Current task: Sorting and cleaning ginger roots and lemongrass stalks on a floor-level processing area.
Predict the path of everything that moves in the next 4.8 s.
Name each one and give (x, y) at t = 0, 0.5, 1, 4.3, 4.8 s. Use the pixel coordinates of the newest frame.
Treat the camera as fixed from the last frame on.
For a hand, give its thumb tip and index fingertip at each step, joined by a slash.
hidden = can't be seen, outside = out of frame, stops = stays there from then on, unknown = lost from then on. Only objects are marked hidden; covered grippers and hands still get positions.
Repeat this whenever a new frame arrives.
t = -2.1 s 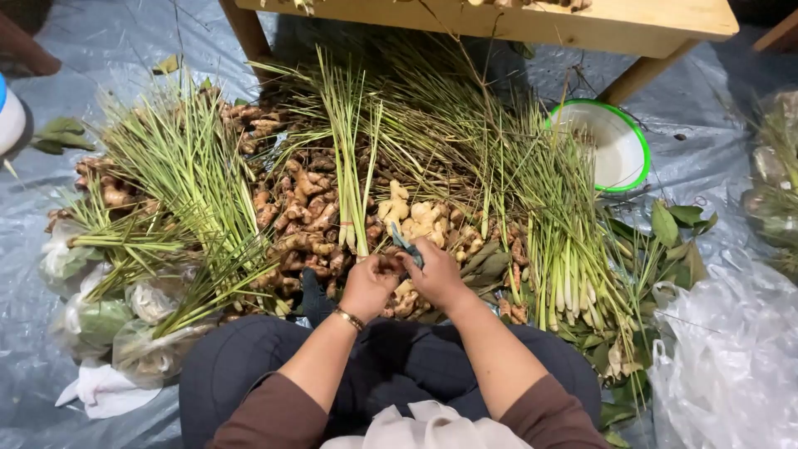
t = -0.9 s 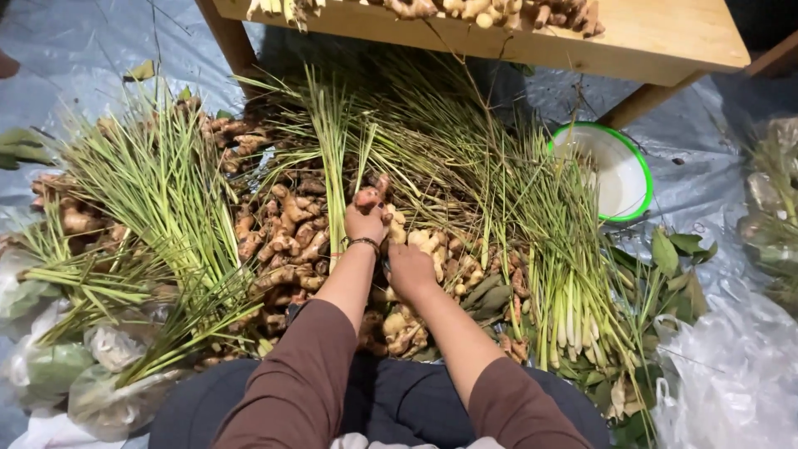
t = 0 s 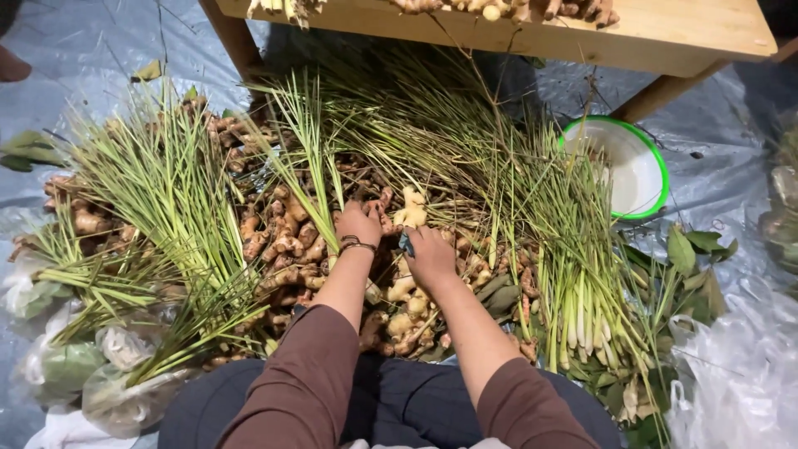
blue-grey cloth: (405, 243) (415, 246) (419, 266) hidden hidden
small tied lemongrass bunch: (297, 187) (287, 198) (326, 203) stops
left hand: (374, 211)/(362, 212) (367, 234)/(353, 212) (403, 350)/(400, 332) unknown
right hand: (406, 252)/(408, 231) (416, 256)/(430, 242) (409, 286)/(426, 260) (612, 208)/(611, 207) (605, 199)/(598, 202)

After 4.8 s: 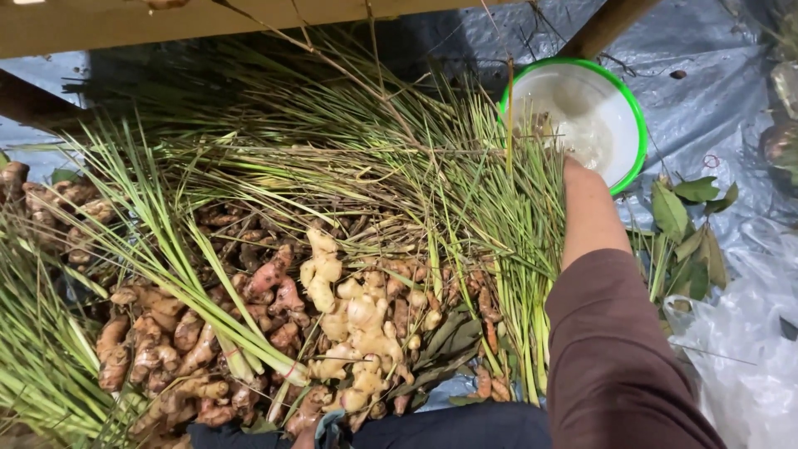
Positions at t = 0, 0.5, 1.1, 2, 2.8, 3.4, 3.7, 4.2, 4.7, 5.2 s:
blue-grey cloth: hidden (331, 430) (328, 423) (321, 388) outside outside (341, 445) (339, 432) (370, 355) (321, 411)
orange turmeric root: hidden hidden (574, 159) (325, 425) outside outside outside outside (259, 406) (278, 430)
right hand: (552, 166)/(547, 168) (563, 138)/(561, 139) (579, 152)/(578, 142) (344, 427)/(330, 411) outside (341, 436)/(332, 437) (368, 394)/(353, 414) (346, 408)/(332, 393) (390, 343)/(385, 328) (330, 406)/(330, 396)

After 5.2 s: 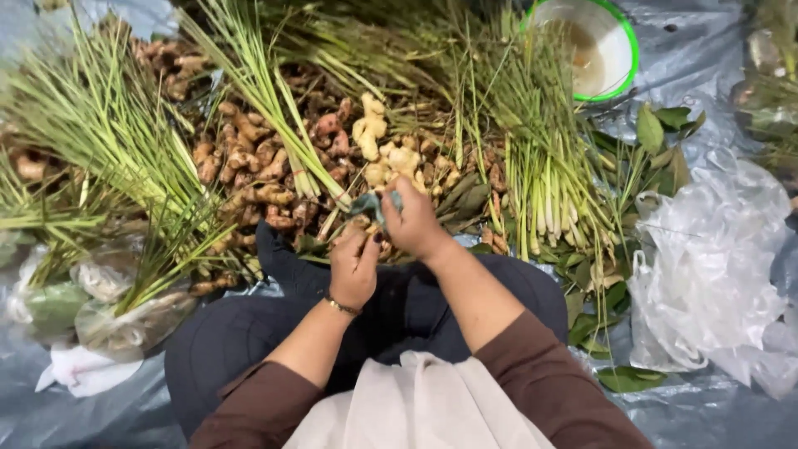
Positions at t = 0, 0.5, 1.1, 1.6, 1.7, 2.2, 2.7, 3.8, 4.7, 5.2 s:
blue-grey cloth: (374, 205) (433, 177) (388, 208) (345, 213) (345, 213) (369, 224) (343, 214) (357, 193) (369, 196) (400, 184)
orange turmeric root: (348, 198) (370, 206) (388, 208) hidden hidden hidden hidden hidden hidden (371, 206)
left hand: (371, 230)/(374, 254) (353, 228)/(372, 244) (372, 231)/(357, 205) (347, 218)/(349, 207) (345, 215)/(353, 213) (352, 226)/(369, 235) (331, 210)/(341, 212) (333, 206)/(330, 200) (352, 215)/(345, 196) (362, 223)/(348, 217)
right hand: (382, 199)/(382, 196) (448, 148)/(431, 149) (397, 189)/(394, 211) (356, 225)/(358, 202) (360, 226)/(361, 207) (390, 196)/(382, 211) (374, 219)/(349, 205) (369, 205)/(369, 188) (374, 203)/(372, 219) (435, 160)/(425, 167)

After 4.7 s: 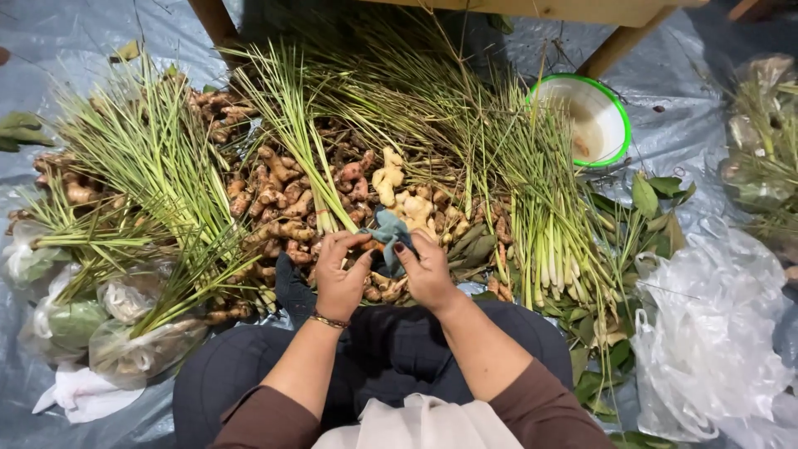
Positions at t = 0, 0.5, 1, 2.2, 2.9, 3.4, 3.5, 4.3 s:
blue-grey cloth: (390, 236) (417, 228) (393, 260) outside (473, 348) (425, 301) (420, 301) (379, 303)
orange turmeric root: hidden (390, 246) hidden outside (456, 341) (416, 313) (412, 317) hidden
left hand: (372, 253)/(368, 235) (381, 261)/(369, 255) (383, 269)/(375, 266) (408, 286)/(389, 293) (369, 352)/(352, 361) (418, 328)/(419, 326) (419, 333)/(419, 324) (403, 295)/(403, 276)
right hand: (395, 241)/(392, 256) (449, 209)/(440, 214) (392, 255)/(398, 246) (489, 432)/(496, 412) (472, 298)/(464, 297) (427, 280)/(415, 286) (427, 282)/(415, 287) (413, 290)/(386, 260)

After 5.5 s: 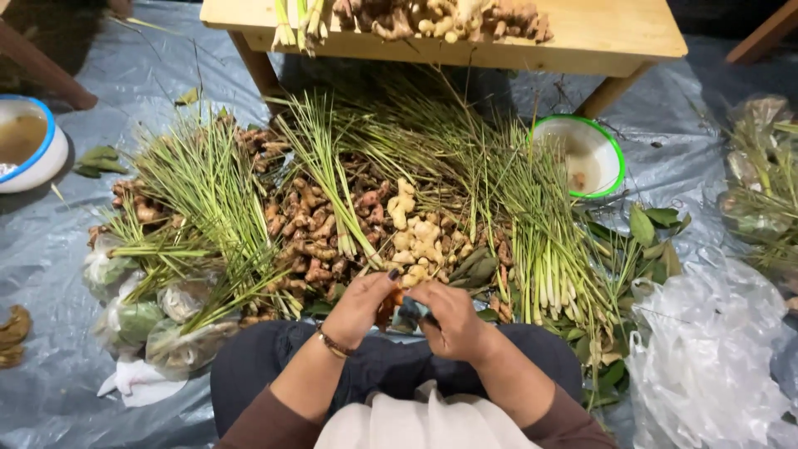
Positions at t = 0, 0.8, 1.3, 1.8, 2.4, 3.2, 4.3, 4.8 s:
blue-grey cloth: (407, 312) (432, 281) (434, 273) (443, 267) (417, 278) (416, 267) (366, 275) (375, 283)
orange turmeric root: (391, 301) (402, 281) (407, 295) (402, 277) (396, 296) (408, 301) (432, 256) (416, 287)
left hand: (389, 271)/(390, 293) (386, 276)/(393, 294) (414, 304)/(404, 297) (399, 288)/(393, 278) (398, 304)/(398, 305) (403, 308)/(394, 306) (327, 267)/(337, 266) (369, 289)/(368, 285)
right hand: (416, 312)/(404, 286) (448, 250)/(427, 266) (437, 268)/(424, 275) (455, 257)/(434, 237) (425, 269)/(417, 258) (419, 258)/(415, 276) (446, 251)/(433, 251) (406, 283)/(402, 278)

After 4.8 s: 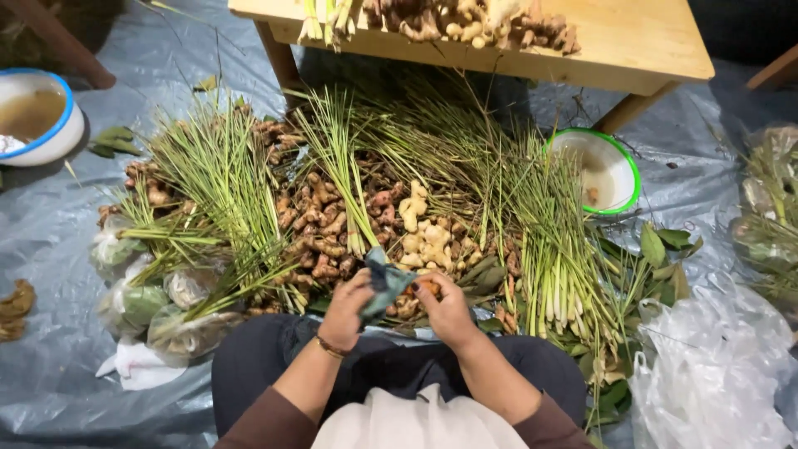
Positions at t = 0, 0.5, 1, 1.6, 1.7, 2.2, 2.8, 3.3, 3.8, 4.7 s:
blue-grey cloth: (385, 282) (394, 295) (377, 272) (382, 260) (381, 262) (395, 277) (398, 278) (397, 280) (377, 275) (388, 299)
orange turmeric root: (426, 288) (413, 295) (391, 298) (405, 281) (406, 286) (411, 282) (405, 256) (417, 285) (398, 290) (402, 291)
left hand: (379, 288)/(379, 283) (388, 281)/(390, 285) (359, 262)/(371, 281) (374, 254)/(387, 264) (370, 257)/(381, 262) (380, 266)/(393, 266) (406, 280)/(407, 273) (397, 281)/(406, 292) (366, 266)/(374, 283) (380, 283)/(387, 301)
right hand: (416, 284)/(412, 279) (404, 292)/(403, 292) (387, 303)/(388, 289) (407, 295)/(405, 272) (406, 295)/(405, 270) (408, 299)/(408, 272) (413, 304)/(409, 267) (417, 283)/(414, 263) (410, 298)/(409, 286) (420, 291)/(419, 277)

